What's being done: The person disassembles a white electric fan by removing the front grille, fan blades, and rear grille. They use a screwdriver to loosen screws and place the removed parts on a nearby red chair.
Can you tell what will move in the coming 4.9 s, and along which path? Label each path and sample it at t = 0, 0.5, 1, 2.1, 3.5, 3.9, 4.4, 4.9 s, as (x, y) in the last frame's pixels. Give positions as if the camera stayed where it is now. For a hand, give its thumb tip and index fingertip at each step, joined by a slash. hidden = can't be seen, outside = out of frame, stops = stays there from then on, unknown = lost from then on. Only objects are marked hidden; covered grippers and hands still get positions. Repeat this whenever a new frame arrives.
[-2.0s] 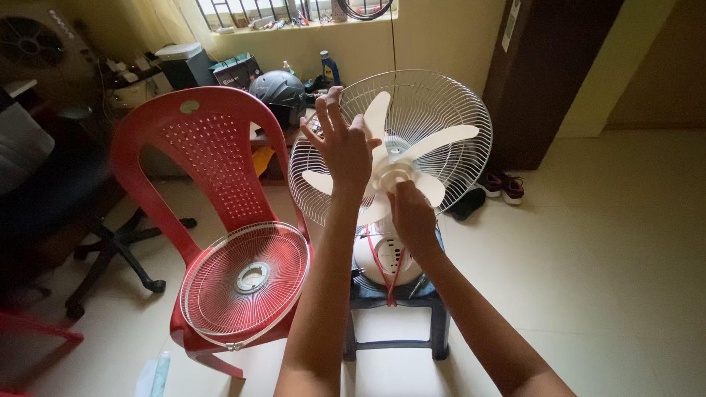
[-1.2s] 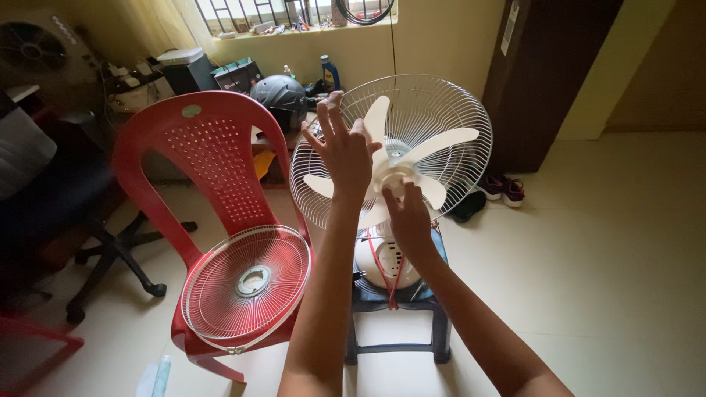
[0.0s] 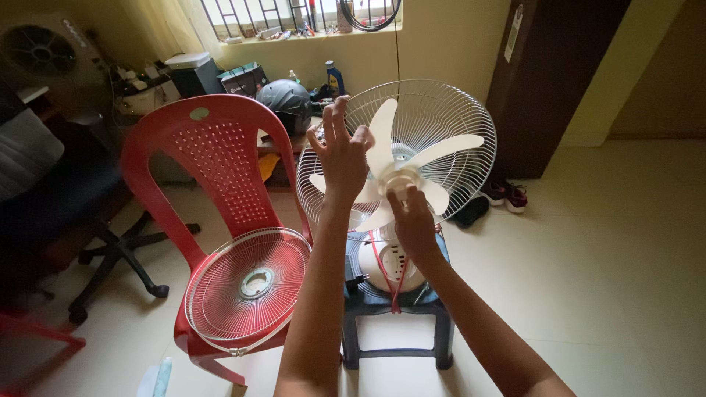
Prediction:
small white blade cap: (400, 187) (410, 194) (436, 260) hidden hidden hidden hidden hidden
left hand: (359, 140)/(362, 135) (360, 141)/(362, 139) (359, 146)/(361, 140) (312, 164)/(310, 134) (312, 200)/(300, 158) stops
right hand: (399, 202)/(394, 188) (401, 202)/(404, 195) (438, 257)/(434, 250) (408, 199)/(397, 169) (402, 200)/(380, 180) (403, 202)/(405, 169) (399, 206)/(407, 171) (395, 199)/(387, 173)

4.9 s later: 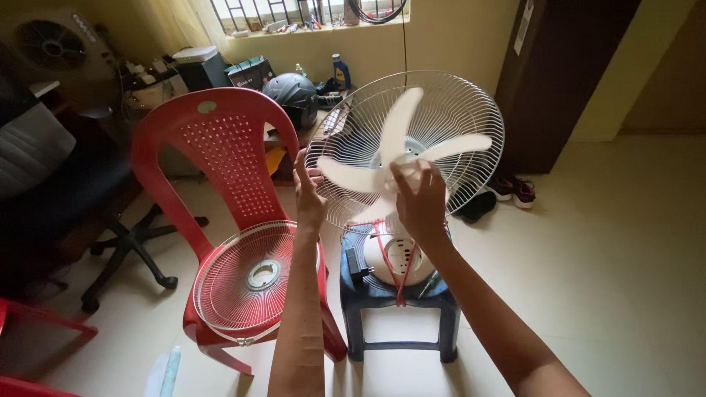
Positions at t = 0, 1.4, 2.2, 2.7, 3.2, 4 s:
left hand: (318, 189)/(304, 149) (317, 191)/(304, 150) (319, 191)/(303, 150) (320, 190)/(302, 151) (310, 177)/(307, 131) (369, 159)/(328, 134)
right hand: (400, 192)/(392, 165) (393, 191)/(409, 163) (389, 192)/(408, 155) (405, 191)/(387, 169) (399, 189)/(377, 176) (403, 187)/(380, 164)

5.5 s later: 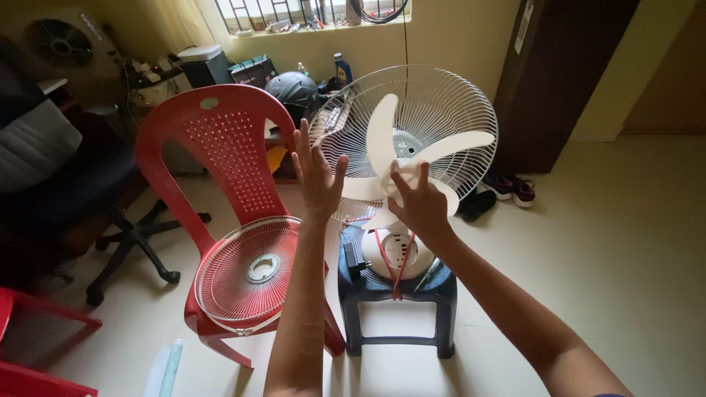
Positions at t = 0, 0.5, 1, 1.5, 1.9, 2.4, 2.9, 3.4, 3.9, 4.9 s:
white five-blade fan rotor: (402, 180) (340, 232) (239, 291) (262, 274) (264, 268) stops
left hand: (347, 157)/(322, 132) (280, 255)/(281, 247) (207, 333)/(218, 330) (268, 306)/(256, 300) (303, 232)/(267, 217) (398, 113)/(389, 55) (393, 99)/(393, 60) (389, 91)/(394, 64) (384, 91)/(393, 65) (377, 108)/(389, 65)
right hand: (392, 198)/(391, 164) (342, 257)/(339, 213) (340, 264)/(339, 235) (387, 258)/(389, 229) (399, 223)/(410, 199) (382, 164)/(406, 151) (384, 170)/(403, 147) (383, 173)/(401, 144) (388, 167)/(396, 151) (385, 163)/(381, 157)

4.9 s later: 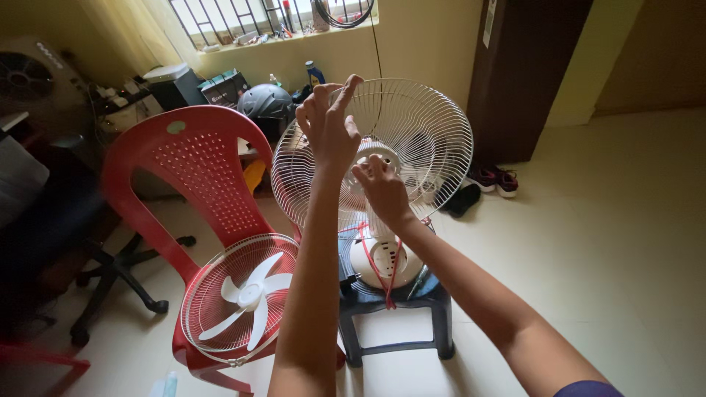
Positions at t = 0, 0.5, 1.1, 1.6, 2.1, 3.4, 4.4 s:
left hand: (347, 122)/(354, 79) (343, 120)/(351, 76) (338, 128)/(353, 77) (297, 205)/(280, 190) (291, 209)/(283, 195) (295, 217)/(292, 208) (301, 221)/(295, 211)

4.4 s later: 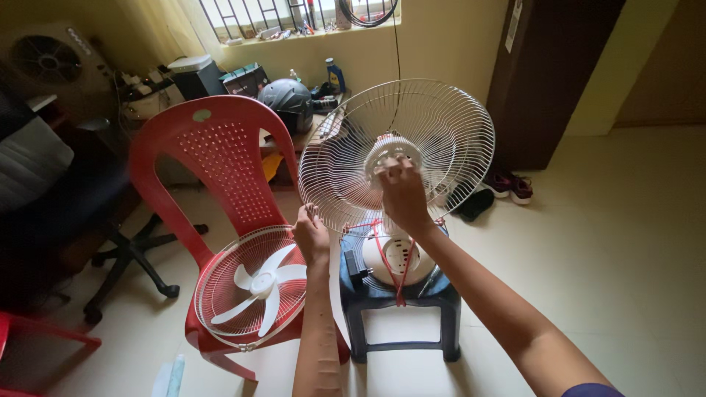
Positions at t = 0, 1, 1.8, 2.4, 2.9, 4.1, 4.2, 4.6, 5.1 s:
left hand: (316, 215)/(311, 206) (317, 219)/(312, 208) (317, 220)/(312, 210) (314, 201)/(295, 192) (394, 128)/(385, 68) (385, 135)/(385, 79) stops
right hand: (385, 183)/(384, 170) (383, 175)/(385, 164) (383, 175)/(393, 162) (381, 179)/(396, 163) (381, 181)/(382, 169) (380, 178)/(397, 161) (381, 176)/(389, 160) (388, 173)/(386, 163) (387, 174)/(396, 161)

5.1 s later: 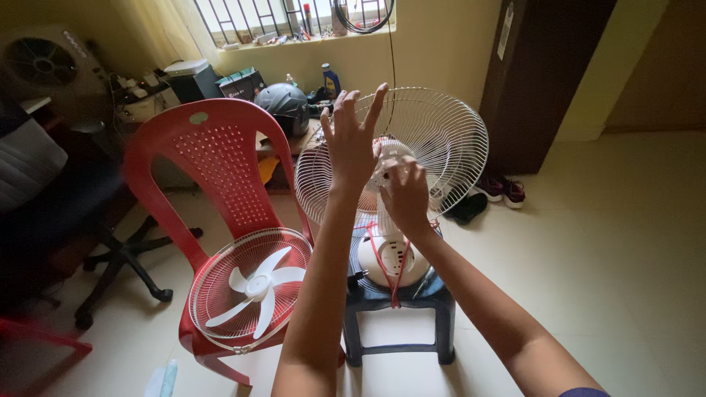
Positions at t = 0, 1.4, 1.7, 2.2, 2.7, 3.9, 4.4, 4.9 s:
white plastic grille lock ring: (390, 170) (391, 174) (390, 171) (392, 169) (394, 170) (390, 173) (389, 171) (402, 201)
left hand: (379, 140)/(382, 86) (314, 184)/(287, 173) (305, 201)/(294, 187) (307, 210)/(298, 194) (310, 212)/(299, 196) (313, 215)/(298, 202) (314, 218)/(301, 204) (312, 220)/(302, 207)
right hand: (384, 177)/(393, 164) (380, 188)/(399, 170) (382, 184)/(388, 166) (390, 182)/(383, 167) (384, 178)/(391, 165) (378, 184)/(379, 172) (387, 182)/(382, 169) (400, 215)/(402, 195)

